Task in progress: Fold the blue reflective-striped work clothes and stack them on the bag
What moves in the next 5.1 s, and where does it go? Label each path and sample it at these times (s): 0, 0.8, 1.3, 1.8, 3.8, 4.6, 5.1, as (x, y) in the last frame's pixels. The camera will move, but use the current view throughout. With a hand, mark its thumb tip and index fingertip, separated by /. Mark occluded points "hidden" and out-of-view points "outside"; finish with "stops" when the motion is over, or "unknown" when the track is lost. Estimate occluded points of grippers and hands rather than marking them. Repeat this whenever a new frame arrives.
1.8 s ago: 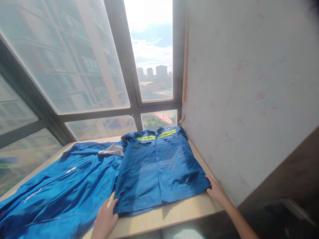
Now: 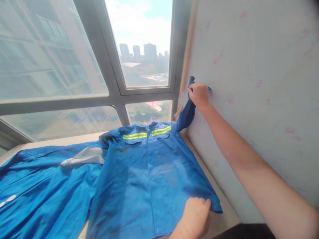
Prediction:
blue work jacket with reflective stripes: (150, 174) (151, 179) (152, 182) (154, 177) (156, 171) (156, 163) (159, 171)
left hand: (205, 218)/(209, 211) (97, 231)/(93, 221) outside/(85, 232) (172, 175)/(175, 171) (158, 106)/(159, 102) (162, 81)/(161, 75) (183, 85)/(184, 79)
right hand: (189, 89)/(188, 89) (196, 177)/(185, 172) (193, 181)/(187, 178) (200, 160)/(199, 157) (176, 133)/(175, 130) (181, 117)/(183, 114) (199, 80)/(203, 85)

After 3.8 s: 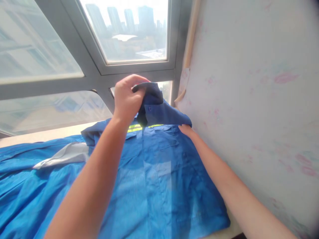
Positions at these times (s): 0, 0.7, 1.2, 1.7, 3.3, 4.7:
blue work jacket with reflective stripes: (150, 178) (147, 174) (153, 185) (151, 190) (152, 188) (153, 180)
left hand: (147, 92)/(149, 85) (152, 44)/(151, 32) (190, 52)/(191, 40) (195, 45)/(198, 39) (188, 34)/(185, 41) (204, 73)/(202, 77)
right hand: (176, 125)/(174, 121) (183, 105)/(186, 101) (221, 39)/(224, 51) (209, 77)/(204, 78) (212, 76)/(211, 73) (201, 90)/(201, 76)

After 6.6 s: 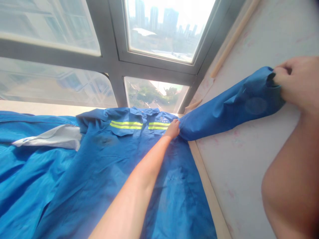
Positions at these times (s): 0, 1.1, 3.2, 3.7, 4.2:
blue work jacket with reflective stripes: (135, 169) (152, 185) (135, 169) (138, 173) (138, 184)
left hand: (177, 129)/(181, 126) (235, 75)/(229, 71) (184, 138)/(182, 125) (184, 126)/(184, 128) unknown
right hand: (271, 69)/(267, 75) (248, 103)/(239, 78) unknown

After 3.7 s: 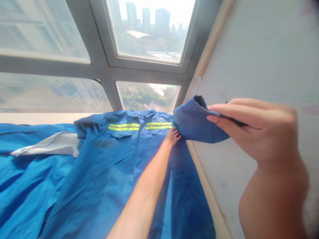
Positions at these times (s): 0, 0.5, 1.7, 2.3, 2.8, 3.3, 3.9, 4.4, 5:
blue work jacket with reflective stripes: (132, 173) (136, 189) (138, 201) (134, 189) (136, 172) (137, 173) (135, 177) (132, 196) (128, 210)
right hand: (216, 120)/(210, 116) (202, 229)/(194, 224) (203, 208)/(199, 196) (192, 181)/(191, 173) (193, 148)/(191, 145) (194, 150)/(192, 146) (174, 146)/(174, 138) (179, 187)/(176, 176) (202, 238)/(201, 220)

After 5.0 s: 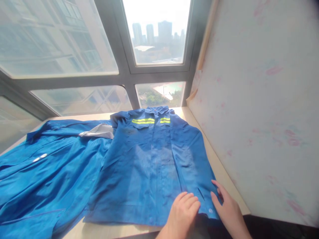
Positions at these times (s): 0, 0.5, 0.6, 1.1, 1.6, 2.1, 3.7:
blue work jacket with reflective stripes: (154, 165) (153, 165) (153, 165) (158, 161) (158, 161) (158, 161) (160, 153)
left hand: (198, 210)/(200, 206) (175, 210)/(179, 203) (144, 194)/(148, 185) (117, 211)/(113, 196) (107, 175)/(106, 166) (94, 168)/(93, 162) (135, 136)/(136, 135)
right hand: (213, 193)/(212, 184) (191, 188)/(190, 176) (186, 185)/(186, 173) (195, 172)/(193, 161) (200, 179)/(198, 167) (205, 182)/(202, 170) (206, 183)/(202, 170)

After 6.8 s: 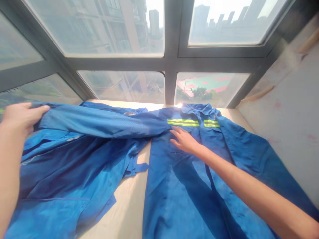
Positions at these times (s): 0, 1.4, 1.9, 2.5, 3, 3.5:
blue work jacket with reflective stripes: (207, 173) hidden hidden (205, 174) (202, 169) (201, 170)

